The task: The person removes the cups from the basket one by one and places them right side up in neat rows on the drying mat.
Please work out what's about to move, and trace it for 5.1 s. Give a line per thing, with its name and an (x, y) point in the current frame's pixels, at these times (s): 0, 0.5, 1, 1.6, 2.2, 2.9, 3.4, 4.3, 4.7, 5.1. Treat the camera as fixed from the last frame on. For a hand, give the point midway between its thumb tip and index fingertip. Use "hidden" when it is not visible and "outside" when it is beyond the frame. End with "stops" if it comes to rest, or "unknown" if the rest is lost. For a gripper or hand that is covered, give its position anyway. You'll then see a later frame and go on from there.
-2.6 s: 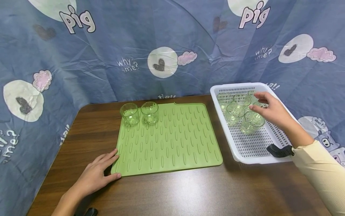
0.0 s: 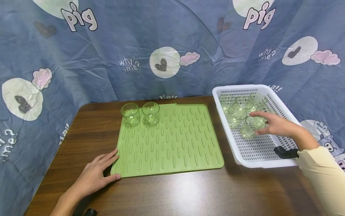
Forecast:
clear green glass cup: (253, 127) (252, 127) (252, 128) (257, 120) (260, 112) (260, 108) (244, 104) (181, 101) (176, 103) (173, 108)
right hand: (245, 124) (244, 124) (244, 125) (249, 117) (253, 109) (252, 106) (235, 101) (173, 98) (168, 100) (165, 104)

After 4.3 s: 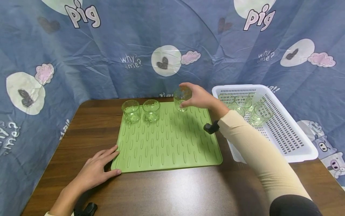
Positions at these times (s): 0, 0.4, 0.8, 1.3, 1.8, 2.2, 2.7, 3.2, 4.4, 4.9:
clear green glass cup: (182, 99) (176, 101) (174, 106) (171, 110) stops
right hand: (174, 96) (168, 98) (166, 102) (164, 105) (164, 105) (163, 105) (164, 104) (164, 104) (212, 79) (230, 88)

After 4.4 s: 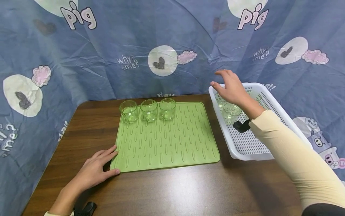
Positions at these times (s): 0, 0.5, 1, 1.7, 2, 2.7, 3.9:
right hand: (208, 78) (225, 87) (244, 94) (247, 102) (249, 105) (247, 108) (245, 109)

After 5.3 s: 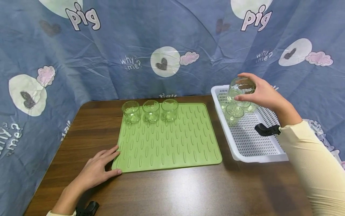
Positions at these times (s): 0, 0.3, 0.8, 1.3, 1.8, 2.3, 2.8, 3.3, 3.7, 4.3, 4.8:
clear green glass cup: (241, 89) (225, 89) (205, 88) (195, 92) (192, 97) (193, 103) (190, 107) stops
right hand: (230, 87) (214, 86) (197, 84) (188, 88) (185, 92) (187, 97) (184, 101) (183, 103) (182, 103) (187, 96) (182, 98)

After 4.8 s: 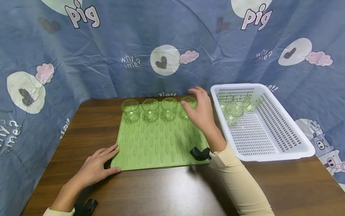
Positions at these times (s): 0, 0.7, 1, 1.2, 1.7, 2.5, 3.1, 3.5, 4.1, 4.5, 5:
right hand: (181, 96) (217, 89) (243, 81) (255, 83) (258, 90) (251, 95) (249, 95) stops

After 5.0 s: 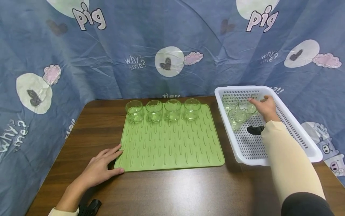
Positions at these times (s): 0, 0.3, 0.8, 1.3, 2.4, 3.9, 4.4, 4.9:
clear green glass cup: (258, 101) (260, 99) (263, 94) (260, 91) (212, 98) (145, 133) (138, 138) (132, 143)
right hand: (252, 97) (255, 93) (257, 85) (251, 85) (201, 96) (136, 130) (129, 134) (123, 138)

